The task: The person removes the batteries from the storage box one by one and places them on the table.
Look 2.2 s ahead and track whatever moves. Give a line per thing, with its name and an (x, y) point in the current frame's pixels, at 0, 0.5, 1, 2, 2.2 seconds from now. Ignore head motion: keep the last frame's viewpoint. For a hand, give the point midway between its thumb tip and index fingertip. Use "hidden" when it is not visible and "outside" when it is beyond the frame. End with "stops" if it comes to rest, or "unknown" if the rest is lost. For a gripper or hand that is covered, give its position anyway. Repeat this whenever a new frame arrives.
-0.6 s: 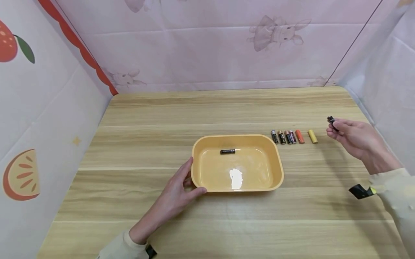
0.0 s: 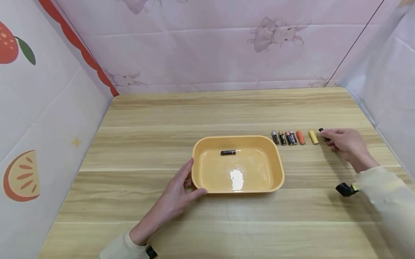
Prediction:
right hand: (315, 133) (314, 135) (314, 135) (310, 121) (294, 119)

